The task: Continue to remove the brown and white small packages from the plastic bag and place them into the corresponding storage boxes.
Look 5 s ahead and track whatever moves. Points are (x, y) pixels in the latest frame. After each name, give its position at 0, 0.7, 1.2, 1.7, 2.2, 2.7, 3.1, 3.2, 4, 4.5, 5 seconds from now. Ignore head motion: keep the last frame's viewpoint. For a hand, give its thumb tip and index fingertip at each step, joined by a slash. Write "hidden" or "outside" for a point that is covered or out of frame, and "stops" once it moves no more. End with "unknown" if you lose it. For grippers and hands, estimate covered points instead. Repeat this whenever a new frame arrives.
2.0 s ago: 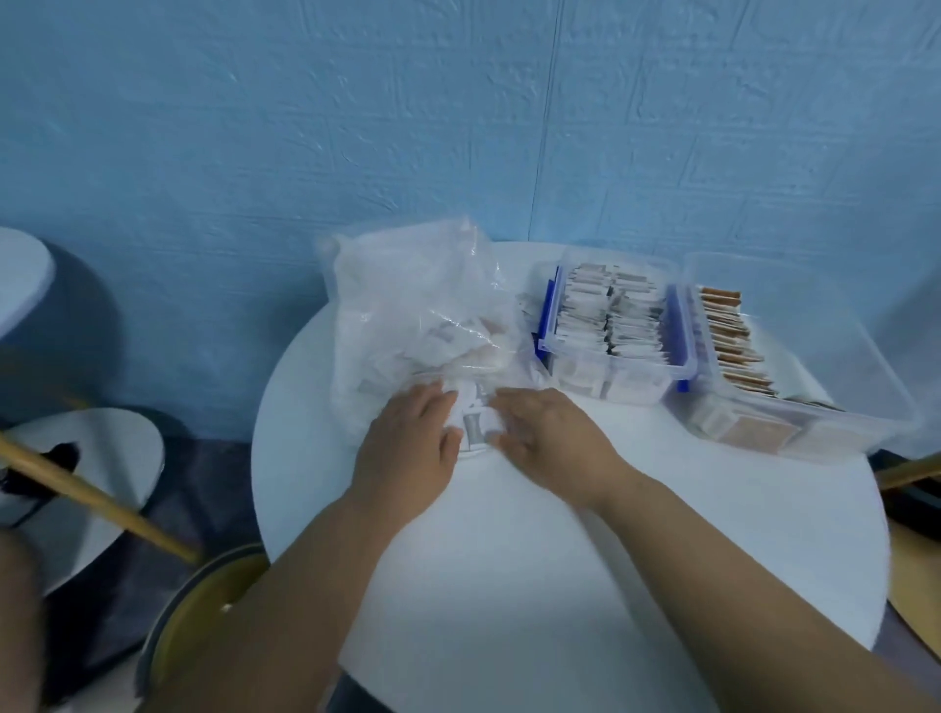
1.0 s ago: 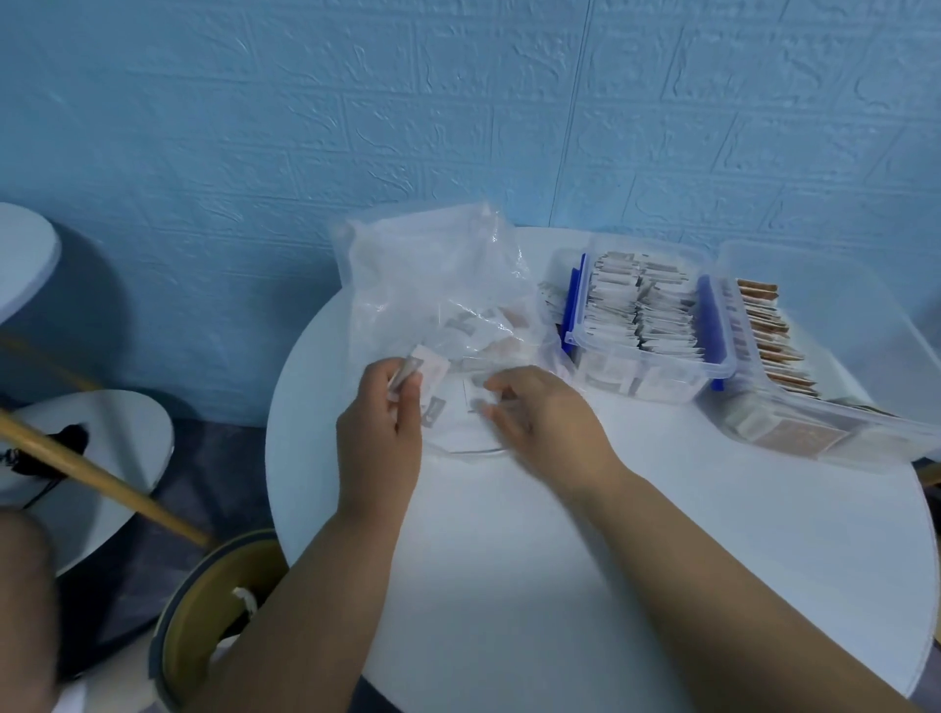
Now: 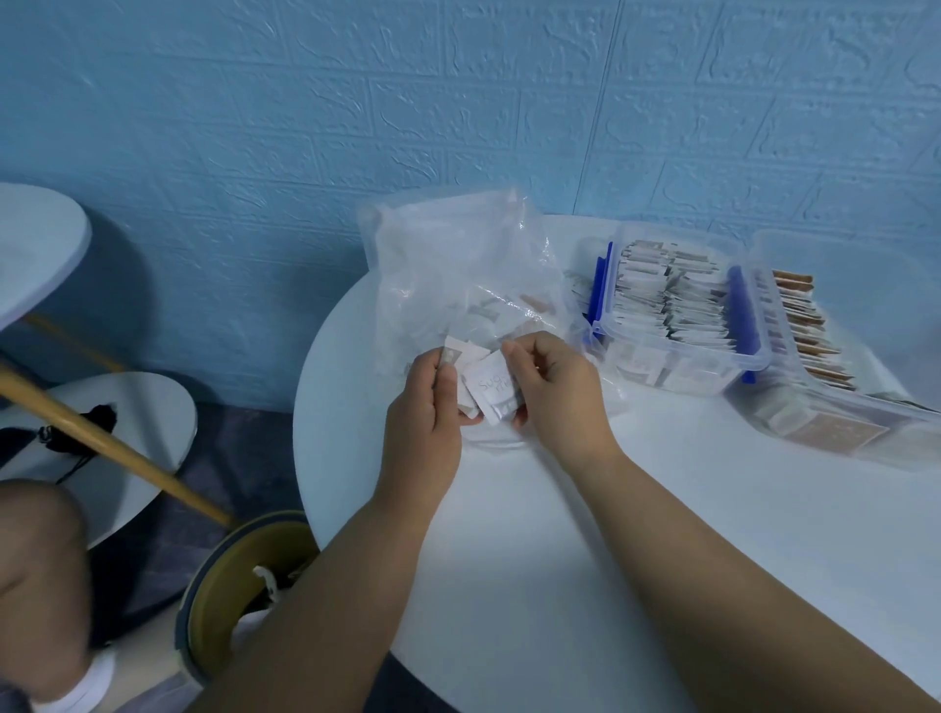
small stack of white packets: (473, 376) (405, 344) (453, 355) (465, 364) (642, 424) (646, 454) (683, 359) (710, 307) (634, 237) stops
white packet: hidden hidden hidden hidden hidden hidden hidden hidden (731, 255) (709, 261) (700, 271)
left hand: (443, 362)/(456, 351) (394, 349)/(379, 338) (444, 363)/(429, 340) (457, 369)/(449, 346) (631, 432)/(634, 402) (653, 469)/(650, 423) (689, 370)/(690, 346) (711, 320)/(721, 299) (629, 240)/(630, 220) (629, 239)/(634, 229) (629, 241)/(628, 222)
right hand: (508, 341)/(506, 365) (471, 427)/(462, 411) (488, 424)/(502, 391) (517, 410)/(496, 397) (641, 444)/(682, 417) (673, 429)/(644, 428) (684, 375)/(713, 359) (714, 319)/(744, 319) (736, 257)/(747, 241) (716, 260)/(717, 247) (711, 259)/(693, 252)

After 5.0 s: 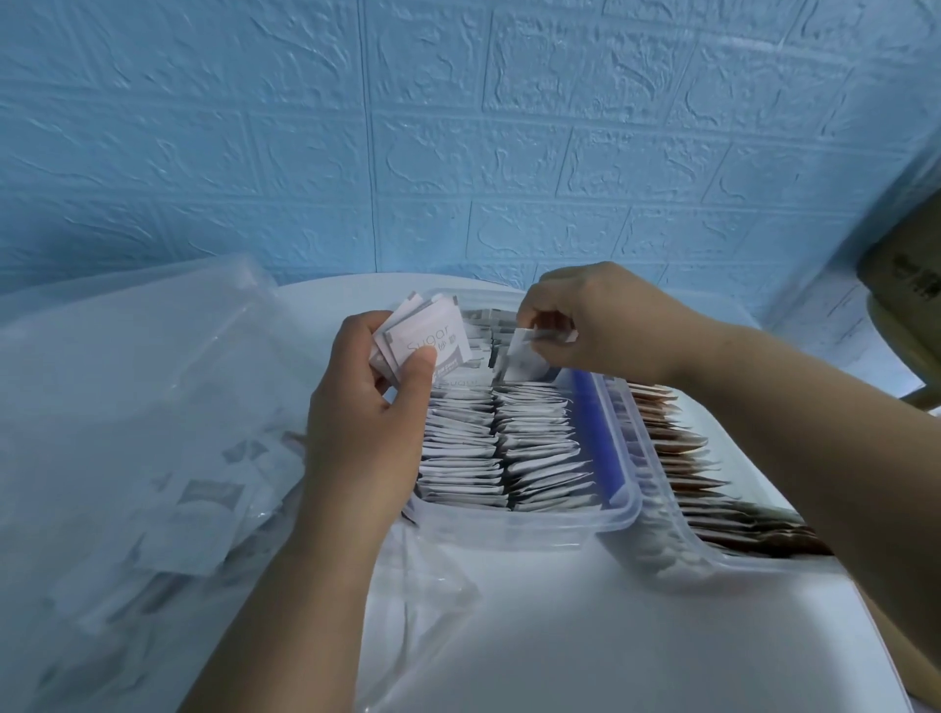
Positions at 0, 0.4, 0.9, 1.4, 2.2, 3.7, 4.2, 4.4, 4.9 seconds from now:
white packet: (531, 356) (529, 355) (529, 371) (521, 377) hidden hidden hidden hidden hidden
white packet: hidden hidden hidden hidden (456, 333) (532, 374) hidden hidden hidden
white packet: hidden hidden hidden hidden hidden (451, 336) (452, 337) (465, 335) (534, 357)
left hand: (423, 342)/(413, 319) (423, 342)/(410, 316) (426, 340)/(416, 326) (425, 340)/(409, 313) (452, 343)/(435, 338) (434, 338)/(424, 336) (435, 338)/(419, 328) (449, 338)/(436, 341) (431, 336)/(433, 334)
right hand: (540, 338)/(518, 331) (527, 346)/(523, 330) (536, 350)/(532, 347) (518, 368)/(513, 356) (462, 358)/(469, 328) (529, 362)/(527, 356) (510, 320)/(512, 333) (473, 357)/(476, 331) (544, 346)/(538, 335)

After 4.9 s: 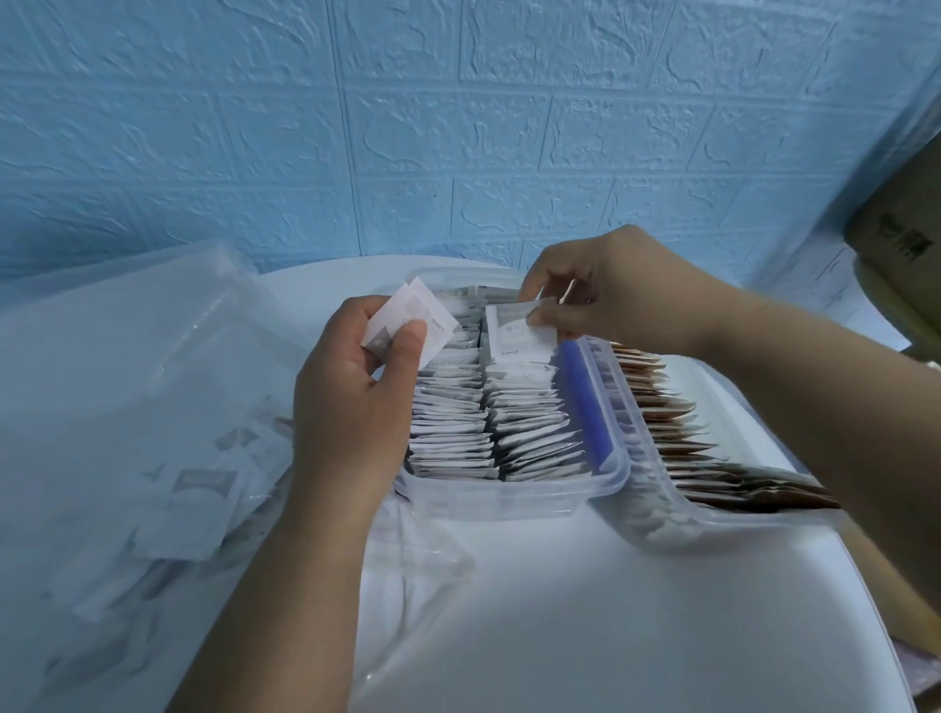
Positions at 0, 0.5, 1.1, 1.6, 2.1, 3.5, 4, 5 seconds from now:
clear plastic bag: (144, 459) (144, 459) (144, 459) (144, 459) (144, 459) (144, 459) (144, 459) (136, 661)
small stack of white packets: (410, 322) (410, 322) (426, 326) (524, 352) (522, 370) hidden hidden hidden
white packet: (520, 331) (520, 371) hidden hidden hidden hidden hidden hidden
left hand: (415, 314)/(416, 311) (416, 315)/(413, 308) (447, 327)/(436, 334) (409, 325)/(416, 313) (407, 328)/(406, 303) outside outside outside
right hand: (530, 319)/(523, 309) (524, 353)/(514, 351) (447, 338)/(437, 317) (514, 327)/(498, 316) (510, 361)/(505, 358) (255, 621)/(223, 487) outside (282, 537)/(354, 634)

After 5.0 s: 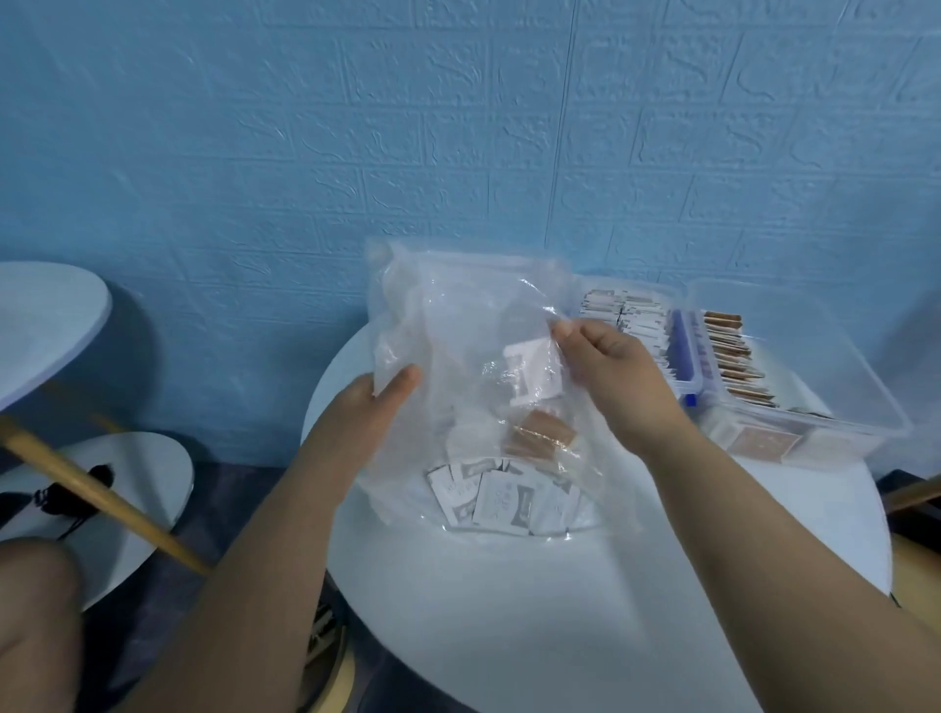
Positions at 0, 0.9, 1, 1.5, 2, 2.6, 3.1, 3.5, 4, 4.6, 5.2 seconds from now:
clear plastic bag: (473, 382) (502, 381) (485, 379) (449, 366) stops
bunch of white packets: (500, 497) (500, 497) (500, 497) (500, 497) (523, 462) (527, 460) (495, 452) (498, 439) (488, 413) (601, 358) (594, 254)
white packet: hidden hidden hidden hidden hidden hidden (554, 447) (567, 441) (550, 435) (621, 382) (656, 322)
left hand: (414, 367)/(413, 381) (407, 364)/(417, 382) (400, 363)/(409, 381) (449, 410)/(435, 388) (523, 483)/(495, 445) (488, 456)/(485, 429) (497, 470)/(486, 430) (474, 446)/(481, 427) (468, 398)/(458, 389) (594, 375)/(580, 356) (575, 295)/(561, 281)
right hand: (555, 319)/(566, 365) (582, 394)/(603, 420) (570, 371)/(583, 397) (563, 447)/(552, 443) (529, 471)/(543, 411) (541, 469)/(544, 431) (561, 453)/(568, 433) (577, 441)/(585, 430) (559, 434)/(564, 422) (620, 364)/(614, 361) (661, 311)/(662, 298)

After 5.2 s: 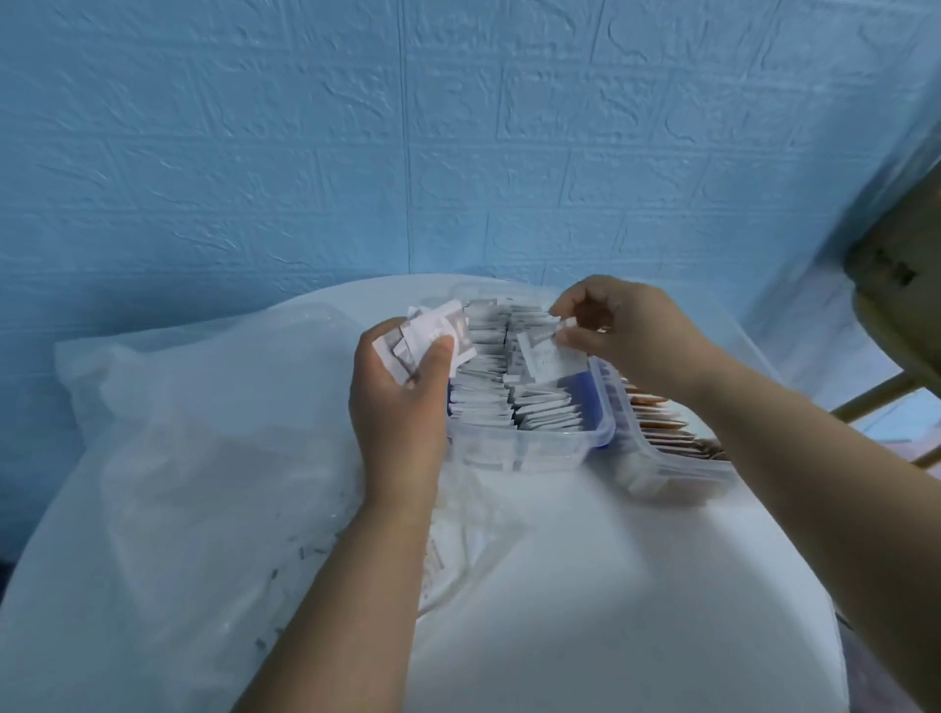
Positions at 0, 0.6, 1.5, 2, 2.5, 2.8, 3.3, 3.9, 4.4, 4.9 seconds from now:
bunch of white packets: (423, 341) (430, 340) (435, 341) (434, 341) (422, 343) (418, 340) (402, 340) stops
white packet: (550, 350) (538, 365) (534, 378) (535, 380) hidden hidden hidden hidden hidden hidden
white packet: hidden hidden hidden hidden (454, 326) (465, 333) (475, 353) (474, 371) hidden hidden
left hand: (440, 330)/(418, 312) (446, 332)/(421, 314) (451, 334)/(427, 316) (451, 332)/(425, 316) (463, 332)/(435, 318) (433, 323)/(420, 314) (400, 319)/(394, 315) (415, 322)/(405, 320) (418, 323)/(405, 315) (414, 320)/(423, 312)
right hand: (554, 334)/(554, 319) (545, 348)/(544, 344) (535, 359)/(532, 360) (531, 378)/(524, 370) (454, 336)/(473, 318) (469, 329)/(471, 322) (485, 342)/(490, 338) (470, 356)/(482, 359) (458, 314)/(471, 332) (455, 325)/(458, 319)

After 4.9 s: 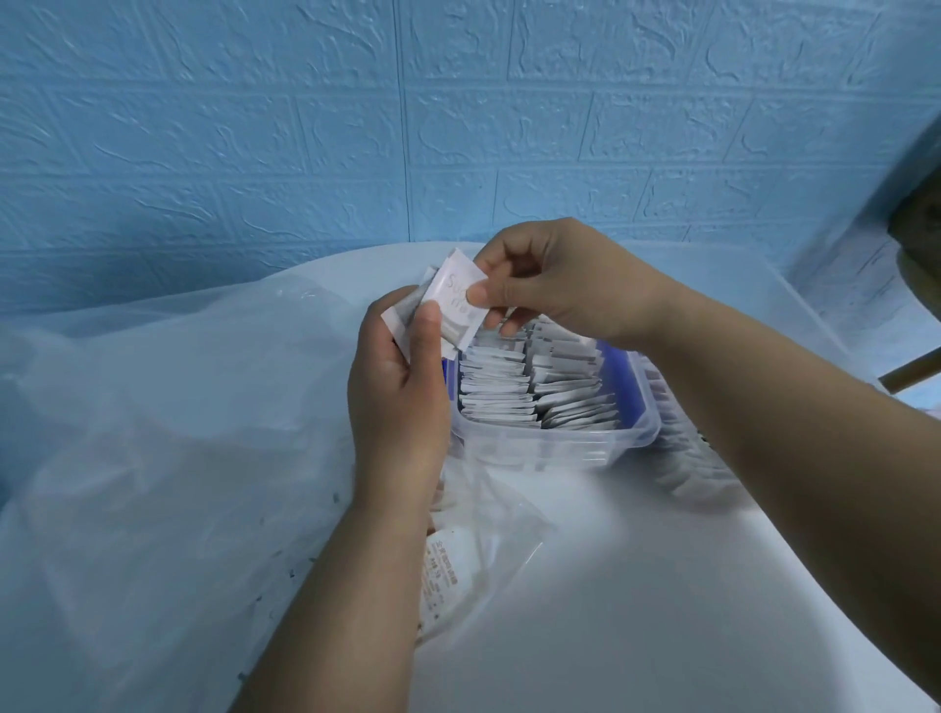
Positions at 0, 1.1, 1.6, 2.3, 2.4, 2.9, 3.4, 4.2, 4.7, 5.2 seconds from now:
bunch of white packets: (415, 320) (425, 320) (428, 321) (413, 321) (415, 321) (422, 326) (424, 326) (500, 320) (491, 351) (492, 360)
white packet: (457, 297) (496, 331) (497, 349) hidden hidden hidden hidden hidden hidden hidden
white packet: hidden hidden hidden (460, 301) (486, 293) (495, 333) (494, 354) hidden hidden hidden
left hand: (419, 297)/(430, 286) (391, 302)/(414, 301) (400, 302)/(417, 298) (392, 297)/(408, 311) (385, 297)/(398, 310) (390, 299)/(402, 314) (392, 299)/(406, 314) (433, 327)/(463, 346) (434, 334)/(470, 341) (435, 334)/(468, 351)
right hand: (468, 301)/(472, 294) (506, 323)/(506, 320) (495, 338)/(495, 329) (469, 300)/(480, 285) (502, 291)/(511, 282) (511, 324)/(516, 314) (500, 333)/(502, 331) (500, 312)/(506, 309) (488, 340)/(495, 333) (485, 349)/(490, 346)

